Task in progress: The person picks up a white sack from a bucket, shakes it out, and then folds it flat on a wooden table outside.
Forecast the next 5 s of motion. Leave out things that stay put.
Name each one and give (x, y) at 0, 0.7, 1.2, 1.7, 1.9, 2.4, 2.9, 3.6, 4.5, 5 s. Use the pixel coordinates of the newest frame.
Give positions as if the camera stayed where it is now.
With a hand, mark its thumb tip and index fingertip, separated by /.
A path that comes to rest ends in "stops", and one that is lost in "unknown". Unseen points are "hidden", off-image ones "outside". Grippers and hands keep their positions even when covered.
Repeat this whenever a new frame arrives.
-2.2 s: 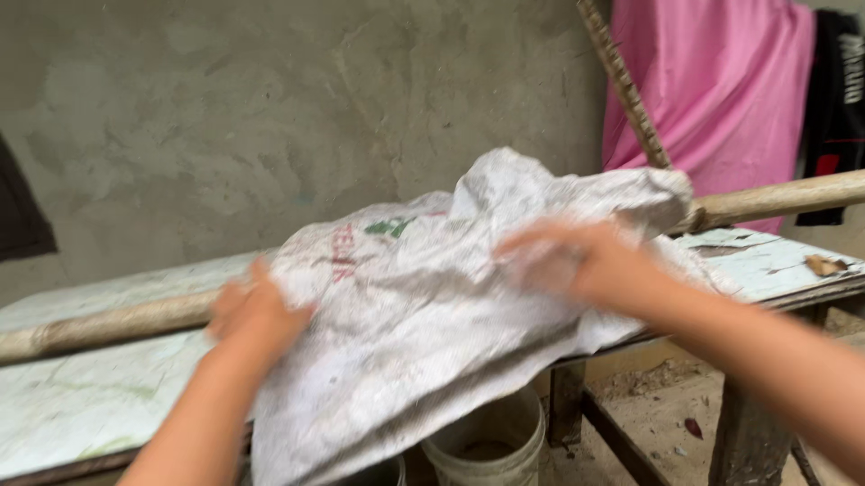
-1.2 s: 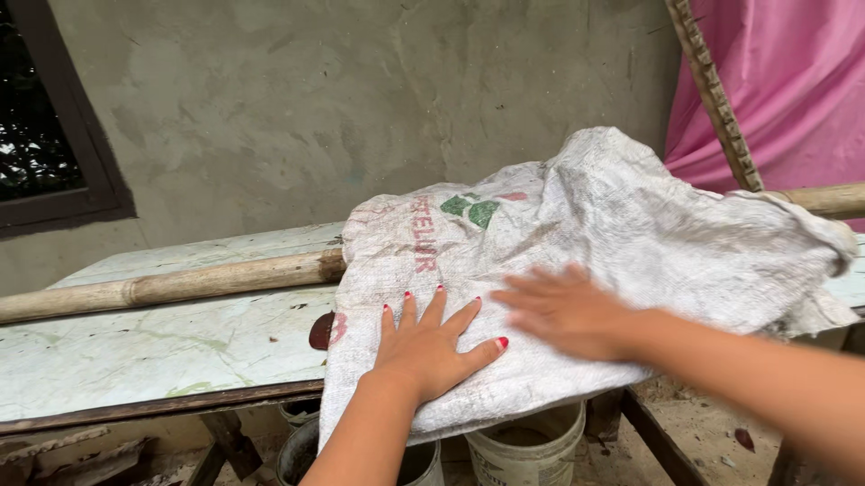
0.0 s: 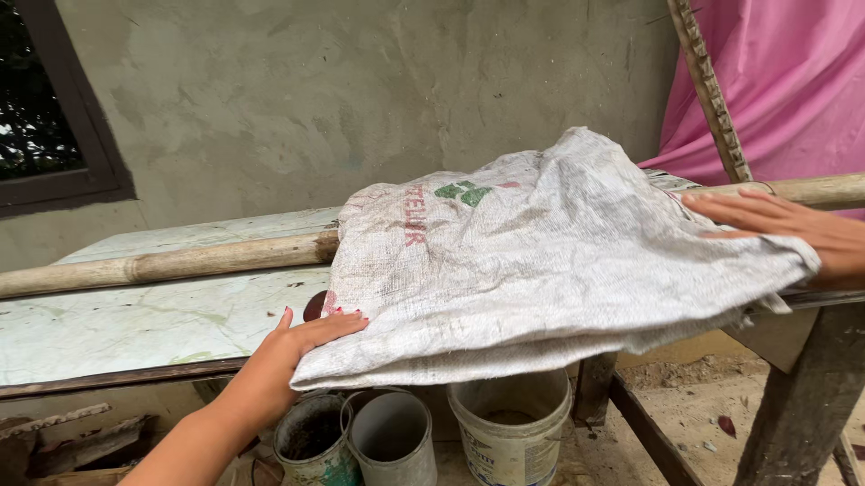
white woven sack with red and green print: (527, 270) (504, 253) (518, 254) (514, 258) (516, 255) (547, 268) (556, 247) (537, 230) (542, 240) (529, 236)
left hand: (298, 375)/(361, 325) (282, 291)/(270, 319) (299, 305)/(278, 315) (454, 380)/(452, 299) (438, 378)/(445, 304) (366, 468)/(413, 310) (376, 362)/(373, 322) (375, 287)/(342, 310) (472, 282)/(453, 259) (467, 283)/(448, 258)
right hand: (749, 303)/(694, 214) (687, 242)/(707, 259) (450, 309)/(427, 261) (504, 301)/(490, 261) (494, 380)/(454, 295) (645, 336)/(532, 313) (674, 334)/(604, 301) (527, 236)/(516, 200) (563, 246)/(549, 231) (612, 224)/(598, 220)

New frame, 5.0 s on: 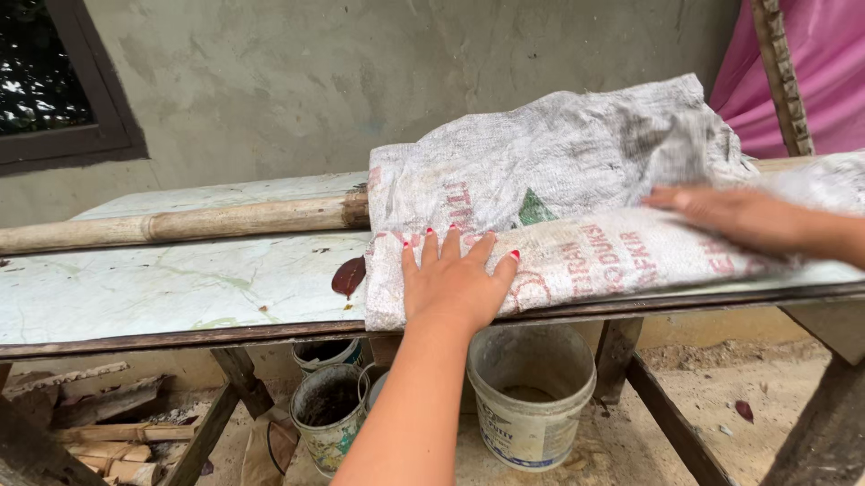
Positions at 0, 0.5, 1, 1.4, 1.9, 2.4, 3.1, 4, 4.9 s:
white woven sack with red and green print: (581, 209) (592, 204) (601, 193) (598, 194) (623, 218) (623, 238) (628, 241) (622, 243) (601, 260)
left hand: (512, 258)/(489, 231) (513, 255)/(491, 229) (602, 329)/(550, 230) (575, 291)/(557, 241) (493, 282)/(474, 254) (599, 269)/(562, 233) (588, 269)/(553, 231) (586, 264)/(548, 227) (587, 256)/(549, 223)
right hand: (679, 198)/(658, 194) (648, 208)/(617, 181) (580, 266)/(555, 234) (740, 278)/(642, 221) (714, 295)/(645, 275) (784, 159)/(784, 179) (763, 214)/(721, 229) (763, 139)/(780, 165) (710, 177)/(702, 181)

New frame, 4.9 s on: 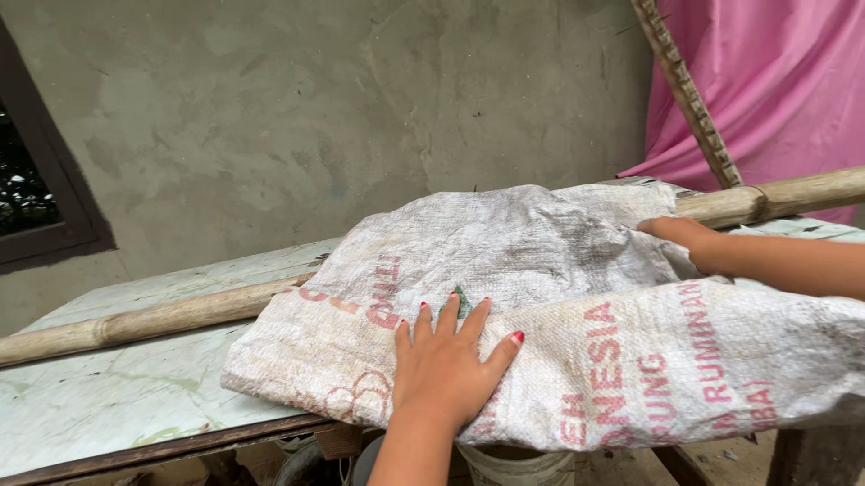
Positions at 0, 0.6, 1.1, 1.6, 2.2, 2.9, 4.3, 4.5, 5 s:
white woven sack with red and green print: (547, 321) (548, 323) (547, 324) (540, 321) (551, 311) (560, 320) (552, 311) (528, 306) (528, 304)
left hand: (516, 338)/(483, 300) (523, 345)/(488, 306) (519, 343)/(488, 306) (513, 354)/(492, 311) (496, 348)/(490, 318) (538, 324)/(516, 301) (546, 331)/(508, 302) (535, 332)/(493, 294) (397, 411)/(394, 313)
right hand: (644, 224)/(639, 226) (633, 174)/(611, 149) (588, 248)/(565, 227) (666, 205)/(643, 215) (774, 214)/(744, 258) (820, 324)/(785, 335) (712, 322)/(707, 277) (585, 442)/(546, 337) (648, 396)/(545, 330)

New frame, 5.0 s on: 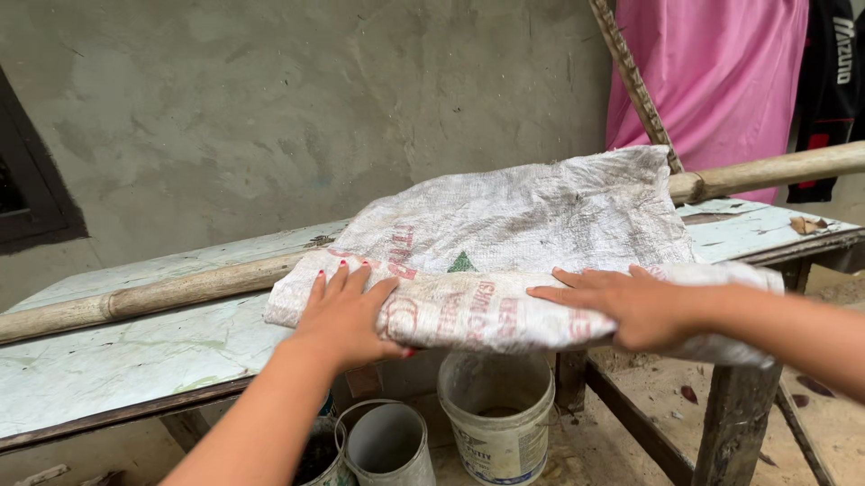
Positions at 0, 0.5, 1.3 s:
white woven sack with red and green print: (514, 263) (516, 240) (557, 237)
left hand: (402, 360)/(395, 277) (480, 291)/(433, 286) (359, 226)/(370, 259)
right hand: (612, 332)/(528, 285) (661, 291)/(610, 216) (669, 215)/(650, 188)

